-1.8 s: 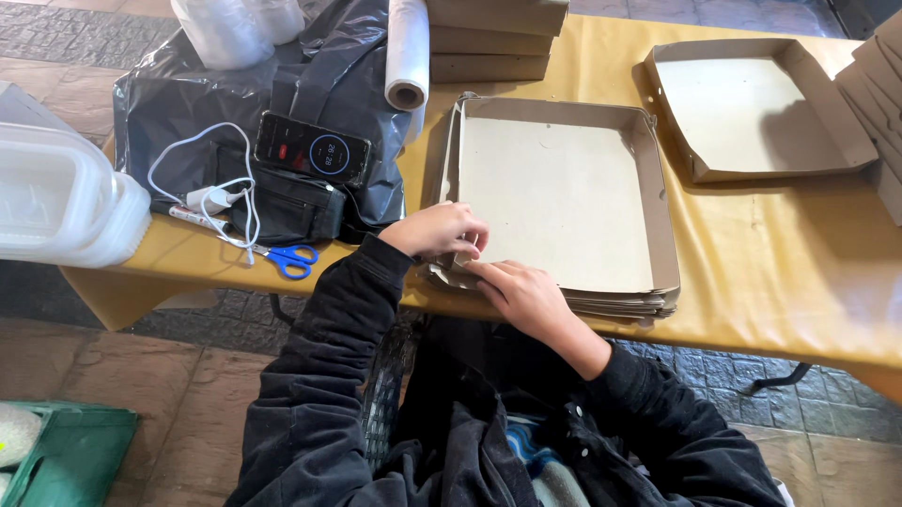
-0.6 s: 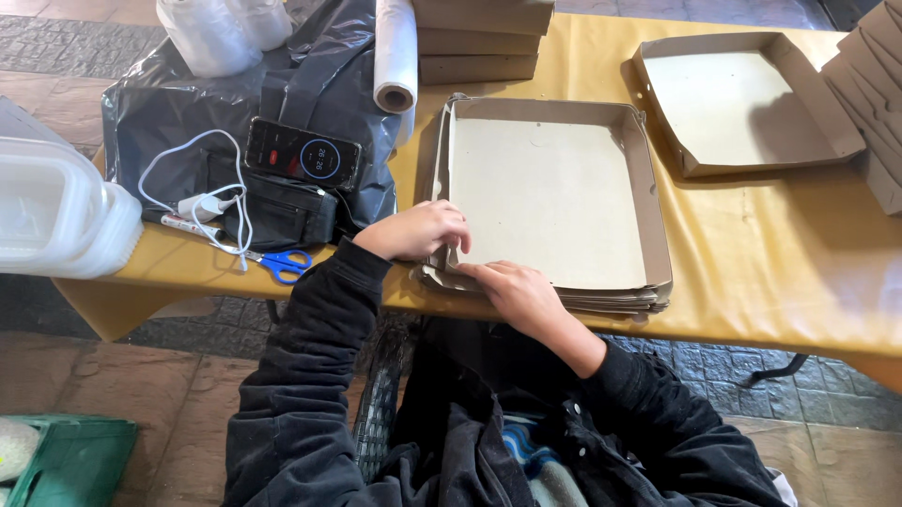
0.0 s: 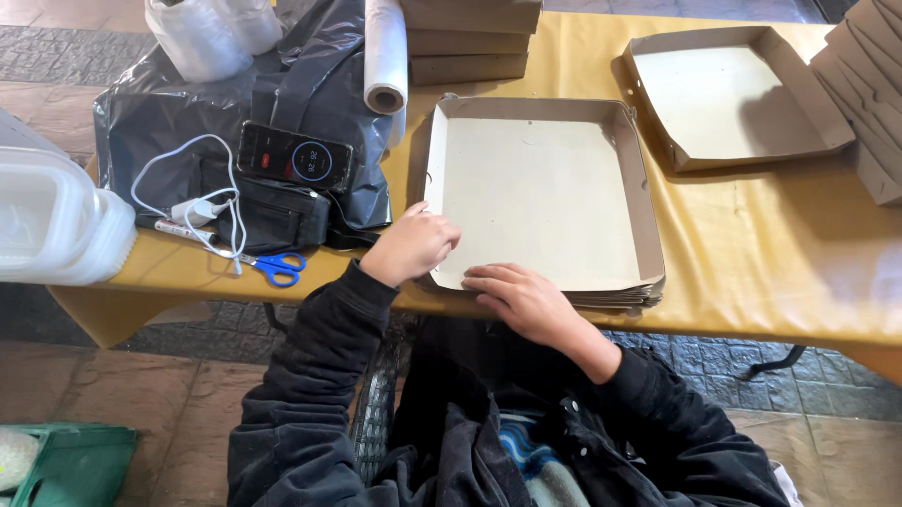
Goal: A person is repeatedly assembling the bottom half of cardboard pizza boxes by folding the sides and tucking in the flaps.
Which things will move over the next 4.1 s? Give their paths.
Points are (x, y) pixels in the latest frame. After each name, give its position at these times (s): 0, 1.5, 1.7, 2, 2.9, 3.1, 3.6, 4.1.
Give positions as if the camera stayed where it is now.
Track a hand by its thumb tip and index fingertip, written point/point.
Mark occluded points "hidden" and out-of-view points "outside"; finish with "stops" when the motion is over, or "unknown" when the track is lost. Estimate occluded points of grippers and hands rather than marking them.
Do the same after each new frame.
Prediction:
left hand: (451, 242)/(448, 251) (485, 270)/(476, 228) (484, 249)/(477, 213) (480, 201)/(471, 168) (498, 148)/(482, 116) (499, 144)/(482, 116) (498, 146)/(482, 119) (494, 154)/(482, 127)
right hand: (476, 298)/(464, 282) (592, 271)/(597, 241) (609, 258)/(609, 231) (622, 213)/(620, 189) (586, 138)/(589, 108) (583, 135)/(589, 108) (580, 136)/(582, 115) (581, 143)/(584, 121)

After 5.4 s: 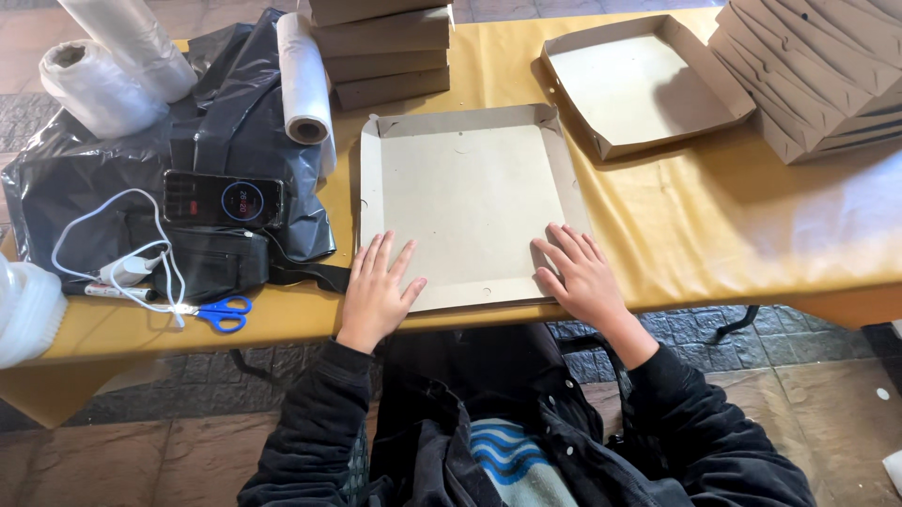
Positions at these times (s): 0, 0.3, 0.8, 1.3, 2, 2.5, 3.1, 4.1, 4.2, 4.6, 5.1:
cardboard pizza box tray: (643, 86) (643, 86) (643, 86) (643, 86) (645, 78) (540, 105) (477, 198) (468, 202) (469, 200) (466, 205) (463, 205)
left hand: (426, 279)/(412, 244) (427, 277)/(412, 246) (517, 265)/(514, 244) (530, 207)/(540, 216) (523, 201)/(536, 217) (581, 249)/(577, 244) (575, 271)/(577, 263) (531, 264)/(528, 253) (476, 253)/(476, 248) (374, 260)/(387, 255) (382, 266)/(390, 267)
right hand: (537, 271)/(535, 241) (539, 272)/(537, 245) (571, 238)/(566, 216) (606, 157)/(629, 124) (620, 149)/(633, 147) (591, 206)/(605, 194) (585, 279)/(588, 267) (587, 265)/(580, 252) (580, 261)/(571, 251) (510, 274)/(502, 270) (420, 297)/(415, 285)

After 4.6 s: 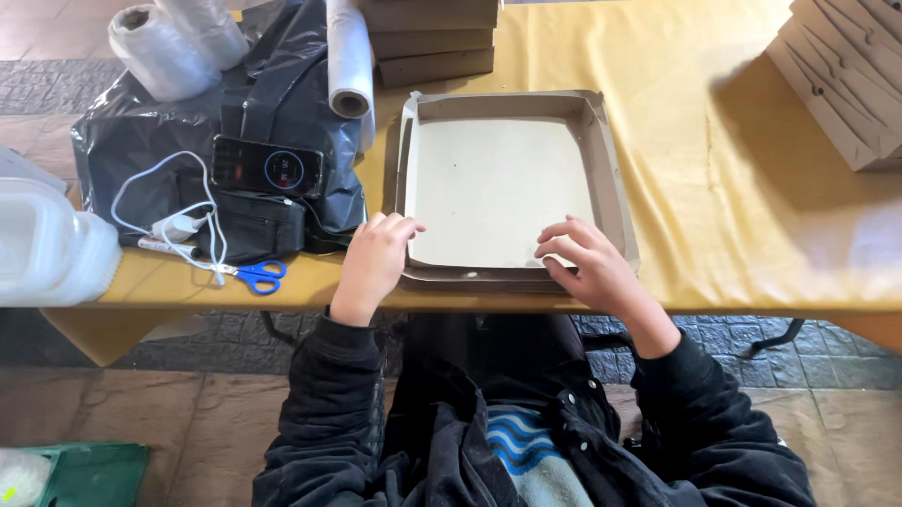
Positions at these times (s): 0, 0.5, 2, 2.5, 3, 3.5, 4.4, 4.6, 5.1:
cardboard pizza box tray: (505, 187) (499, 188) (503, 187) (509, 190) (535, 217) (565, 194) (534, 206) (534, 212) (520, 191)
left hand: (408, 236)/(422, 232) (415, 242)/(423, 244) (425, 237)/(435, 221) (399, 203)/(424, 192) (389, 217)/(401, 212) (417, 243)/(428, 244) (442, 292)/(442, 288) (470, 311)/(467, 305) (564, 305)/(560, 296)
right hand: (544, 260)/(536, 255) (451, 275)/(447, 264) (454, 269)/(445, 264) (471, 281)/(456, 280) (578, 302)/(571, 306) (678, 248)/(674, 246) (677, 246)/(673, 213) (701, 230)/(698, 209) (624, 252)/(627, 224)

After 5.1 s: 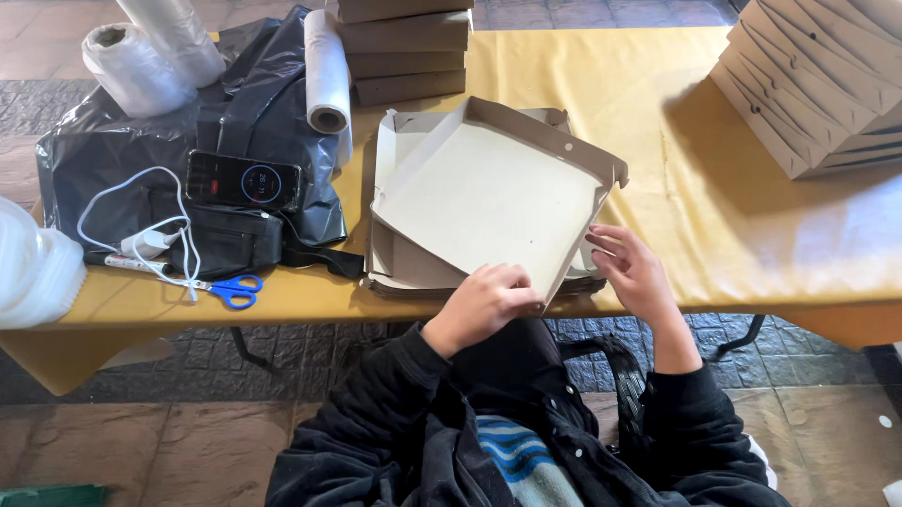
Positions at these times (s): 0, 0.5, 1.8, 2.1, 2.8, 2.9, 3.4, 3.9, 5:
cardboard pizza box tray: (493, 200) (490, 180) (489, 177) (494, 181) (484, 196) (484, 195) (487, 194) (485, 195) (481, 200)
left hand: (540, 309)/(535, 300) (565, 272)/(569, 268) (544, 269)/(534, 265) (494, 262)/(482, 256) (391, 252)/(398, 254) (393, 251)/(399, 251) (416, 247)/(414, 246) (421, 258)/(411, 249) (450, 273)/(426, 235)
right hand: (593, 257)/(594, 231) (574, 267)/(576, 241) (579, 273)/(584, 259) (598, 268)/(601, 258) (595, 267)/(598, 257) (595, 266)/(598, 258) (595, 263)/(595, 257) (595, 259)/(596, 257) (543, 256)/(555, 229)

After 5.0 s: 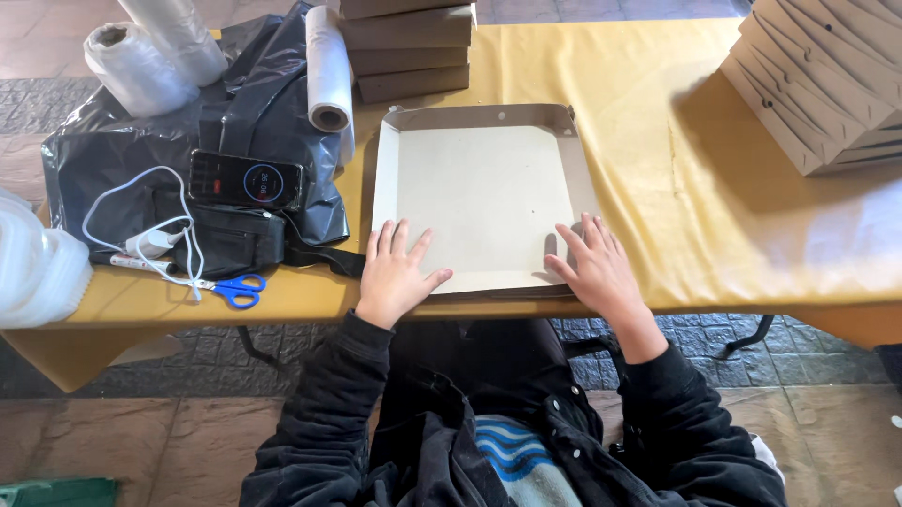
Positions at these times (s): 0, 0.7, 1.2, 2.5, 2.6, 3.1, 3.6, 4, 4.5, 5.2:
left hand: (451, 273)/(428, 234) (456, 266)/(456, 245) (549, 260)/(562, 250) (502, 298)/(588, 246) (549, 321)/(606, 269) (577, 260)/(588, 249) (626, 297)/(637, 252) (636, 272)/(639, 253) (662, 268)/(666, 266) (665, 266)/(673, 260)
right hand: (546, 256)/(558, 228) (507, 308)/(492, 291) (424, 329)/(392, 341) (524, 218)/(507, 193) (541, 176)/(526, 162) (506, 108)/(509, 113) (484, 134)/(485, 141) (632, 161)/(635, 158) (765, 188)/(786, 183) (806, 166)/(849, 152)

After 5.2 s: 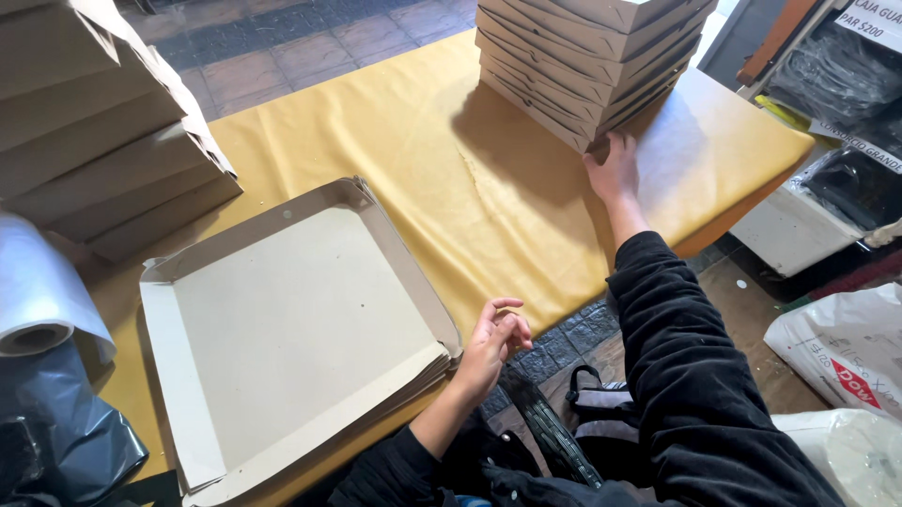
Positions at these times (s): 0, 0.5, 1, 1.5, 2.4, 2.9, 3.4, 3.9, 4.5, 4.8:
tall stack of cardboard trays: (592, 63) (592, 63) (584, 74) (590, 97) (565, 206) (553, 349) stops
cardboard pizza box tray: hidden hidden hidden (604, 33) (570, 108) (577, 117) (577, 115) (597, 110) (384, 212) (304, 274)
left hand: (513, 316)/(519, 303) (514, 320)/(522, 307) (517, 324)/(524, 311) (530, 334)/(533, 312) (540, 350)/(541, 325) (529, 366)/(531, 343) (521, 393)/(526, 382) (510, 397)/(515, 388) (453, 432)/(460, 423) (438, 448)/(442, 437)
right hand: (586, 155)/(609, 131) (588, 148)/(618, 124) (594, 153)/(595, 140) (550, 192)/(552, 184) (530, 304)/(531, 293) (607, 243)/(607, 231) (530, 195)/(551, 179) (549, 170)/(592, 172) (495, 327)/(523, 290) (438, 355)/(452, 335)

